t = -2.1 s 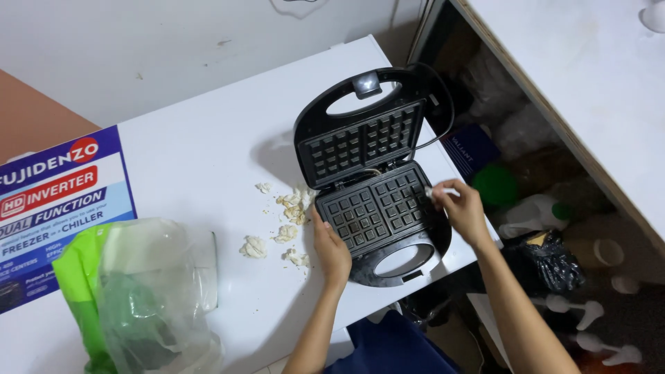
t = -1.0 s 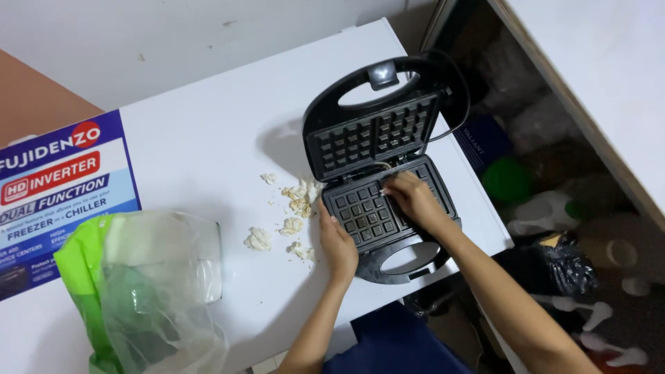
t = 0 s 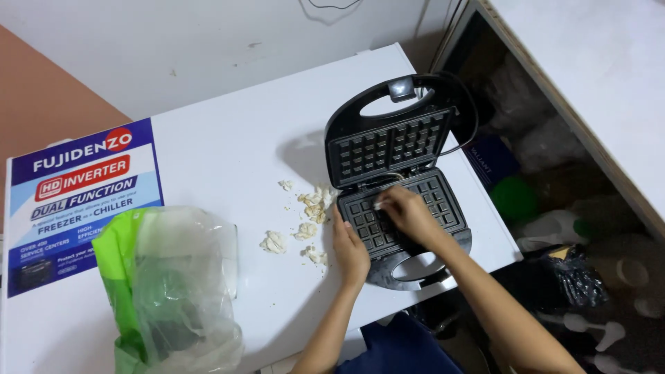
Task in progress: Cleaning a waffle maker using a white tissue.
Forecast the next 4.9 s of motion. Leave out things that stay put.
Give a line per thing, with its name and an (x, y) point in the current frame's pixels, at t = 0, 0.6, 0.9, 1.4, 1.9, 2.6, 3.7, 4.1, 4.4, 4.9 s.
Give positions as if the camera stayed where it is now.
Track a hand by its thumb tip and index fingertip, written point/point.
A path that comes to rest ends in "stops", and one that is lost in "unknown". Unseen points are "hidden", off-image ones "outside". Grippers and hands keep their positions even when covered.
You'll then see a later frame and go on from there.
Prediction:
small crumpled white tissue: (378, 205) hidden hidden hidden hidden hidden hidden (387, 233) (386, 223) (385, 205)
right hand: (383, 207)/(382, 203) (381, 222)/(365, 211) (398, 215)/(386, 203) (398, 216)/(388, 203) (362, 234)/(358, 228) (378, 238)/(370, 228) (374, 253)/(365, 242) (396, 240)/(391, 233) (383, 262)/(371, 251) (385, 263)/(377, 251)

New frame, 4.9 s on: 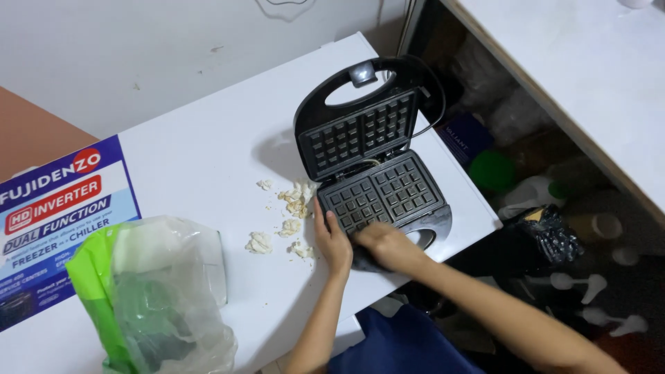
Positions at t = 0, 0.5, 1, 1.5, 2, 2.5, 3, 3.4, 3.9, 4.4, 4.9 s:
small crumpled white tissue: (364, 192) (362, 177) (393, 210) (403, 200) (417, 202) (421, 209) (417, 190) (428, 195) (423, 202) (432, 205) (412, 204)
left hand: (328, 212)/(316, 198) (327, 213)/(314, 200) (327, 213)/(314, 199) (358, 204)/(351, 191) (375, 192)/(372, 187) (354, 187)/(355, 189) (288, 215)/(288, 217) (301, 219)/(297, 219) (383, 218)/(378, 213) (309, 206)/(312, 208) (364, 206)/(368, 200)
right hand: (371, 248)/(361, 237) (364, 177)/(367, 173) (395, 211)/(391, 212) (410, 197)/(413, 206) (423, 201)/(426, 211) (426, 206)/(427, 215) (428, 187)/(419, 190) (432, 194)/(427, 187) (426, 202)/(425, 197) (435, 204)/(433, 199) (415, 204)/(414, 199)

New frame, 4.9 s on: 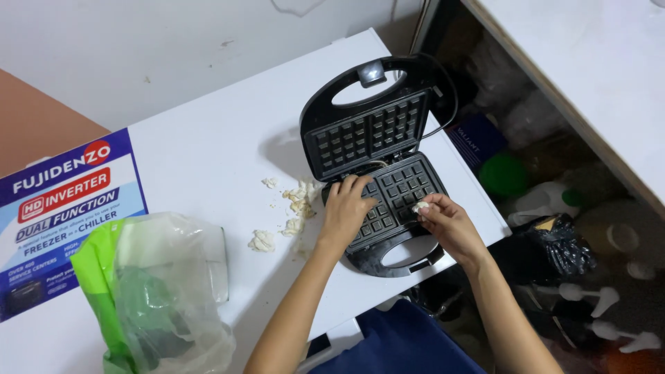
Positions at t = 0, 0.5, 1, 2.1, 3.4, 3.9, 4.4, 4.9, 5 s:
small crumpled white tissue: (421, 208) (415, 207) (430, 212) (425, 186) (409, 188) (432, 198) (412, 211) (408, 208) (407, 208)
left hand: (371, 207)/(375, 202) (371, 207)/(365, 212) (305, 204)/(305, 205) (339, 209)/(335, 193) stops
right hand: (424, 207)/(423, 202) (419, 207)/(418, 203) (434, 203)/(436, 207) (429, 187)/(424, 183) (417, 186)/(409, 184) (442, 203)/(428, 200) (428, 211)/(419, 208) (418, 225)/(407, 219) (419, 227)/(407, 220)

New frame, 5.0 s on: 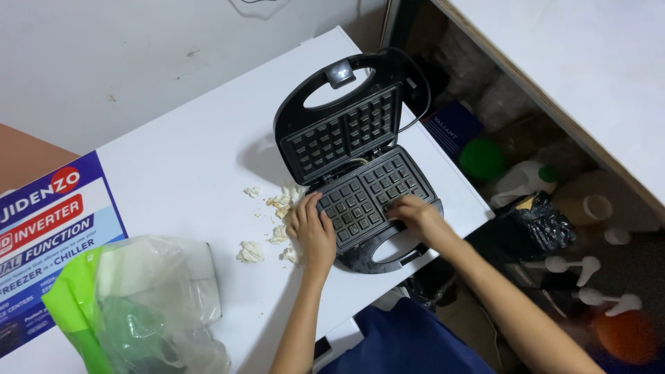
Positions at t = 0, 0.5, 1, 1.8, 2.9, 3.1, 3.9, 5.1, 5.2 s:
small crumpled white tissue: (391, 203) (386, 201) (383, 157) hidden hidden (335, 253) (319, 192) (308, 182) (311, 174)
left hand: (324, 214)/(320, 196) (323, 215)/(319, 198) (323, 216)/(316, 198) (325, 217)/(296, 196) (313, 217)/(293, 200) (309, 219)/(299, 202) (304, 223)/(310, 215) (278, 146)/(288, 133) (280, 147)/(289, 135)
right hand: (405, 222)/(392, 215) (386, 204)/(381, 200) (390, 161)/(381, 159) (324, 207)/(312, 201) (403, 222)/(395, 220) (346, 258)/(338, 252) (321, 190)/(322, 186) (308, 185)/(310, 181) (313, 176)/(314, 173)

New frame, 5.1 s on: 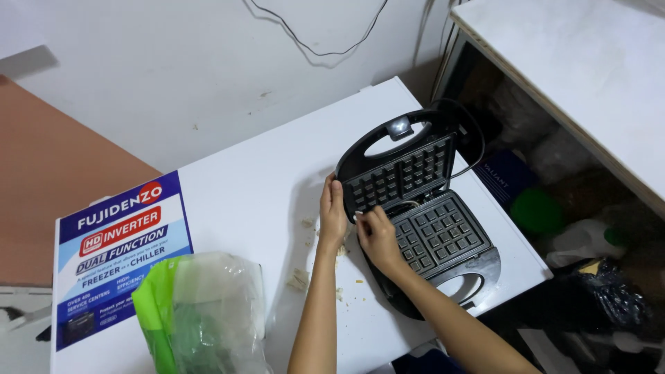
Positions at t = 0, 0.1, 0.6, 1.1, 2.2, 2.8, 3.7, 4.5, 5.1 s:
small crumpled white tissue: (359, 217) (363, 210) (367, 204) (383, 195) hidden (386, 188) (403, 174) (418, 186) (420, 191)
right hand: (358, 220)/(361, 217) (364, 212)/(365, 210) (369, 204)/(372, 204) (384, 201)/(386, 200) (385, 209)/(387, 207) (394, 190)/(396, 190) (407, 180)/(410, 180) (425, 190)/(426, 187) (424, 191)/(425, 187)

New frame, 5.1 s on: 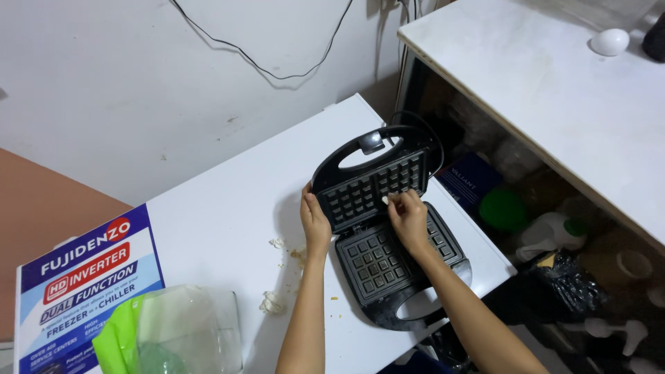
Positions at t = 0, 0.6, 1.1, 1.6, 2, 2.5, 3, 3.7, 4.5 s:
small crumpled white tissue: (387, 199) (385, 200) (387, 197) (399, 197) (410, 197) (419, 191) (398, 206) (384, 209) (362, 219)
right hand: (390, 199)/(390, 195) (385, 200)/(389, 194) (391, 199)/(392, 194) (403, 197)/(405, 194) (412, 197)/(412, 194) (421, 189)/(422, 187) (394, 212)/(396, 209) (383, 216)/(384, 212) (362, 220)/(366, 221)

